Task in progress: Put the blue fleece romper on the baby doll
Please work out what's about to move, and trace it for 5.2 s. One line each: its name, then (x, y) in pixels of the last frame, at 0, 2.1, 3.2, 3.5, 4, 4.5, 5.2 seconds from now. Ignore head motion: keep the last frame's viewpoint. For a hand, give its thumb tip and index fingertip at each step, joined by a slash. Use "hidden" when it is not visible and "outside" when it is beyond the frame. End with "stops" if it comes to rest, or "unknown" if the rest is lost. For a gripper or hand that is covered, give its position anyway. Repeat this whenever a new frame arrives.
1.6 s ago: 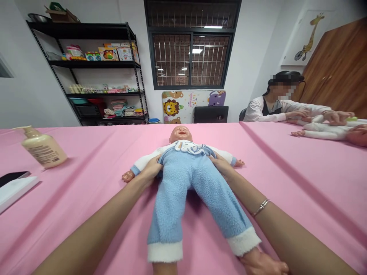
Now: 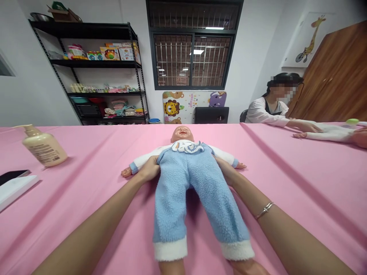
blue fleece romper: (190, 176) (182, 196) (186, 180) (190, 178) (186, 176) (189, 180) (192, 181)
left hand: (165, 168)/(167, 168) (174, 161)/(170, 147) (132, 153)/(124, 154) (131, 154)/(128, 147) (163, 156)/(156, 163) (205, 156)/(209, 157) (204, 152)/(200, 138)
right hand: (209, 155)/(203, 159) (145, 135)/(143, 127) (165, 131)/(171, 140) (195, 135)/(198, 134) (207, 161)/(209, 164) (209, 155)/(209, 157) (223, 164)/(225, 155)

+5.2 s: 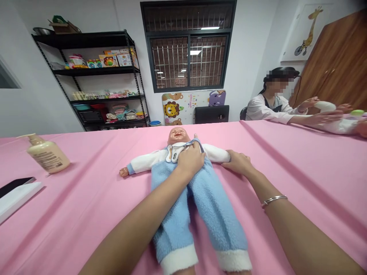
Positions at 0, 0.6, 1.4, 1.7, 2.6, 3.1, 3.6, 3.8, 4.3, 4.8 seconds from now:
blue fleece romper: (192, 182) (193, 184) (193, 184) (191, 182) (192, 186) (186, 185) (188, 185) (191, 181) (188, 177) (185, 178)
left hand: (202, 153)/(197, 138) (199, 152)/(202, 137) (199, 150)/(202, 135) (203, 156)/(205, 150) (208, 162)/(205, 149) (215, 159)/(212, 146) (209, 151)/(206, 134) (190, 145)/(186, 132) (168, 149)/(166, 141) (166, 157)/(162, 167)
right hand: (223, 163)/(224, 154) (218, 144)/(238, 123) (204, 154)/(196, 145) (205, 150)/(202, 150) (202, 144)/(207, 152) unknown

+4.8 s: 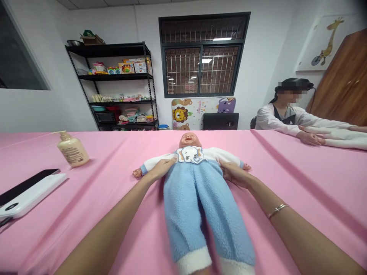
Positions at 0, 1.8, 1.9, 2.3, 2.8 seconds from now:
blue fleece romper: (196, 182) (197, 174) (199, 174) (197, 175) (192, 174)

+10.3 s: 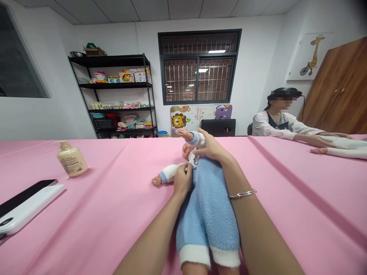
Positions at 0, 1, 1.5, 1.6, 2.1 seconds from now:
baby doll: (203, 170) (194, 171) stops
blue fleece romper: (206, 189) (197, 186) stops
left hand: (190, 163)/(193, 165) (158, 162)/(147, 160) (151, 169)/(143, 164) (153, 167)/(148, 162) (177, 178)/(177, 171)
right hand: (193, 153)/(197, 129) (220, 152)/(223, 156) (228, 163)/(245, 163) (228, 164)/(244, 162) (215, 173)/(212, 171)

